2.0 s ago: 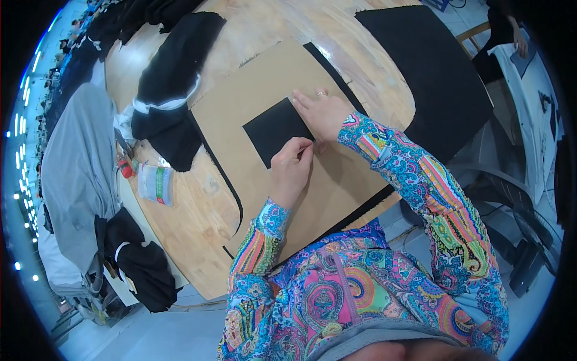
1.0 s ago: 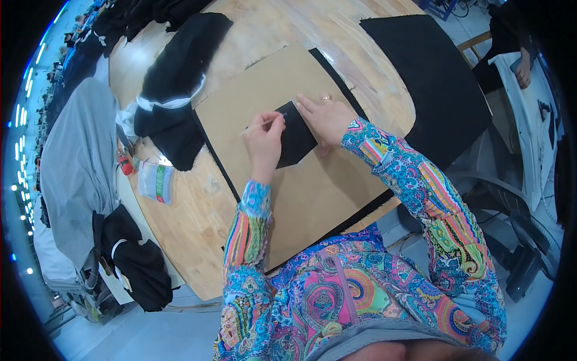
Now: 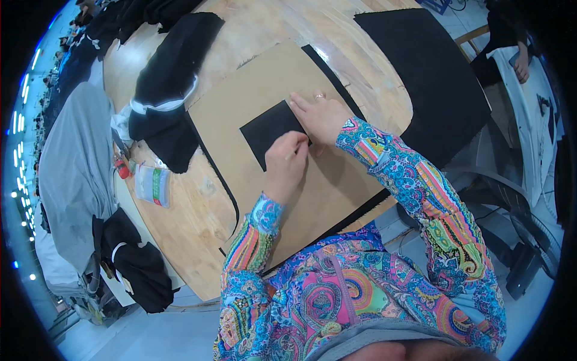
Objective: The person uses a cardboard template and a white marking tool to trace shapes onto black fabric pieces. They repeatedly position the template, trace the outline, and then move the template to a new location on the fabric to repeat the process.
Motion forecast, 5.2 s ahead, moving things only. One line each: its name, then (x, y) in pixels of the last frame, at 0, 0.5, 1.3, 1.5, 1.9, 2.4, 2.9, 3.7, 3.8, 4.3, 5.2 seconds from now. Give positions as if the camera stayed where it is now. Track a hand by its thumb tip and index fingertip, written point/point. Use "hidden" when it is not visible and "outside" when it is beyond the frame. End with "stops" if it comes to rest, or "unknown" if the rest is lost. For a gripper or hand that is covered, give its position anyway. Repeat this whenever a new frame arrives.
brown cardboard template with pocket cutout: (308, 166) (308, 166) (308, 166) (308, 166) (308, 166) (308, 166) (308, 166) (308, 166) (308, 166) (308, 166) (162, 221)
thin white marking pen with blue tip: (298, 142) (260, 111) (266, 167) (270, 168) (274, 168) (268, 169) (250, 178) (276, 188) (279, 188) (245, 197) (154, 285)
left hand: (304, 141)/(303, 138) (275, 104)/(273, 104) (282, 161)/(282, 162) (286, 164)/(286, 164) (288, 164)/(288, 164) (284, 164)/(284, 164) (263, 170)/(263, 170) (279, 176)/(277, 170) (281, 174)/(280, 168) (246, 180)/(239, 174) (150, 265)/(148, 268)
right hand: (324, 148)/(294, 101) (325, 151)/(294, 102) (325, 151)/(296, 100) (326, 150)/(296, 100) (326, 151)/(296, 101) (326, 150)/(296, 99) (326, 152)/(296, 100) (325, 165)/(308, 160) (324, 165)/(304, 160) (357, 146)/(355, 119) (349, 164)/(344, 151)

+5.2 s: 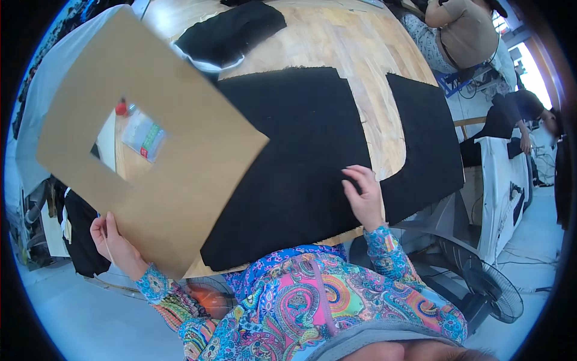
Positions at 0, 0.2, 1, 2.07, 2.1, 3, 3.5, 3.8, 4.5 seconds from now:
brown cardboard template with pocket cutout: (155, 167) (151, 181) (176, 188) (176, 188) (176, 188) (176, 188) (176, 188) (176, 188) (162, 185)
thin white marking pen with blue tip: (105, 239) (113, 241) (298, 237) (153, 185) (187, 130) (387, 192) (391, 214) (202, 198) (164, 185)
black fabric panel: (293, 164) (293, 164) (294, 157) (379, 156) (372, 146) (430, 137) (428, 141) stops
left hand: (110, 215)/(106, 218) (113, 219)/(112, 221) (304, 235)/(304, 231) (201, 162)/(183, 161) (225, 127)/(213, 123) (391, 187)/(394, 188) (395, 224)/(399, 215) (208, 169)/(210, 170) (163, 178)/(158, 179)
right hand: (346, 184)/(347, 172) (318, 190)/(317, 178) (339, 234)/(340, 215) (486, 141)/(484, 137) (474, 122)/(472, 116) (465, 162)/(462, 158) (449, 163)/(452, 155) (391, 150)/(392, 138) (227, 184)/(225, 176)

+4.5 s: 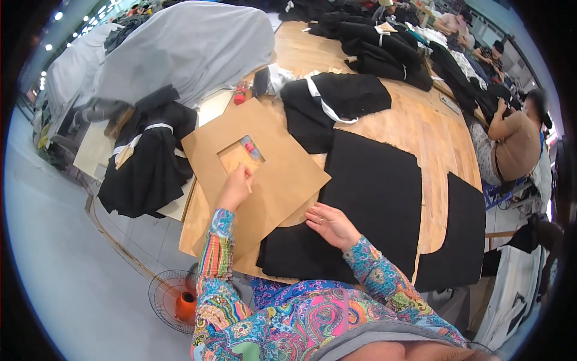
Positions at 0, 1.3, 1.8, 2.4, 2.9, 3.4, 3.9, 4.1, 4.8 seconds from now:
brown cardboard template with pocket cutout: (258, 180) (346, 188) (349, 187) (347, 190) (345, 193) (345, 195) (339, 203) (336, 207) (267, 193)
thin white marking pen with blue tip: (247, 183) (316, 175) (318, 177) hidden hidden hidden (277, 182) hidden hidden
left hand: (250, 177)/(245, 175) (340, 182)/(334, 175) (340, 185)/(335, 178) (342, 190)/(337, 184) (352, 183)/(347, 176) (354, 183)/(351, 177) (279, 169)/(270, 163) (262, 185)/(255, 182) (167, 164)/(159, 150)
right hand: (315, 208)/(310, 202) (384, 223)/(384, 210) (383, 226)/(382, 213) (379, 230)/(380, 217) (374, 235)/(375, 221) (374, 236)/(374, 223) (371, 242)/(372, 231) (366, 245)/(366, 233) (346, 205)/(362, 187)

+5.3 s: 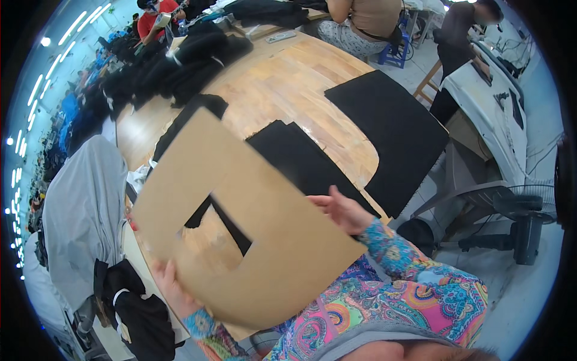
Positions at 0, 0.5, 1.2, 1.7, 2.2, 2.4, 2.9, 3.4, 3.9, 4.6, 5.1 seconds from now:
brown cardboard template with pocket cutout: (252, 236) (291, 227) (288, 220) (288, 222) (285, 223) (283, 223) (286, 222) stops
left hand: (171, 263)/(165, 258) (230, 216)/(220, 216) (276, 141)/(278, 134) (275, 140)/(276, 131) (271, 142)/(272, 130) (272, 139)/(274, 128) (272, 140)/(273, 128) (272, 140)/(275, 131) (273, 141)/(273, 129) (274, 140)/(275, 134) (280, 139)/(279, 136)
right hand: (325, 193)/(303, 199) (357, 211)/(352, 196) (354, 208)/(350, 195) (354, 208)/(349, 195) (366, 226)/(367, 219) (362, 228)/(366, 224) (363, 226)/(370, 216) (364, 225)/(361, 218) (366, 224)/(362, 219) (367, 226)/(365, 218) (316, 201)/(298, 172)

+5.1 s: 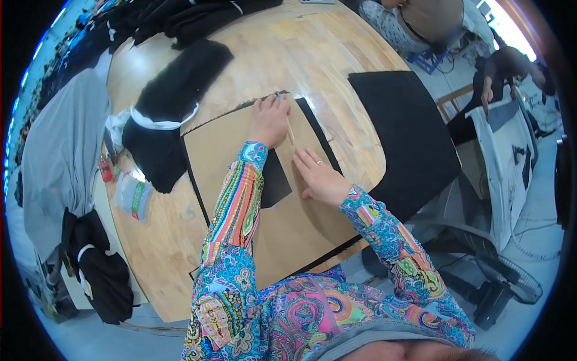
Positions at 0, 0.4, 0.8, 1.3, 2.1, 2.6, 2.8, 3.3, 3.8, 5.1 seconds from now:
thin white marking pen with blue tip: (287, 121) (252, 123) (265, 143) (267, 140) (265, 139) (249, 147) (242, 140) (252, 142) (236, 148) (206, 166)
left hand: (284, 112)/(284, 108) (257, 109)/(260, 108) (264, 143)/(265, 142) (258, 141)/(258, 143) (271, 146)/(264, 150) (252, 137)/(253, 137) (259, 143)/(256, 139) (267, 146)/(263, 146) (254, 148)/(249, 148) (222, 164)/(219, 165)
right hand: (306, 195)/(295, 157) (313, 194)/(286, 151) (313, 193)/(283, 147) (312, 192)/(280, 147) (294, 172)/(278, 147) (289, 166)/(279, 147) (289, 167)/(278, 147) (287, 167)/(278, 147) (289, 168)/(278, 147) (296, 167)/(283, 147)

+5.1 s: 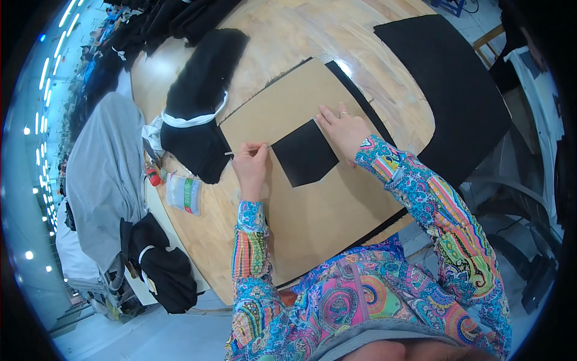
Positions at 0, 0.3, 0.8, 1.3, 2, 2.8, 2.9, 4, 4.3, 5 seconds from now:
thin white marking pen with blue tip: (247, 151) (251, 150) (250, 153) (266, 178) (253, 153) (275, 192) (277, 191) (299, 187) (281, 191) (274, 193)
left hand: (263, 145)/(261, 146) (265, 145)/(262, 146) (265, 146)/(262, 148) (280, 172)/(276, 173) (267, 149)/(263, 150) (292, 185)/(291, 186) (295, 184)/(294, 186) (313, 181)/(311, 182) (296, 185)/(295, 187) (290, 188)/(288, 188)
right hand: (339, 135)/(322, 116) (353, 152)/(321, 115) (359, 158)/(320, 114) (358, 157)/(320, 114) (352, 151)/(318, 118) unknown

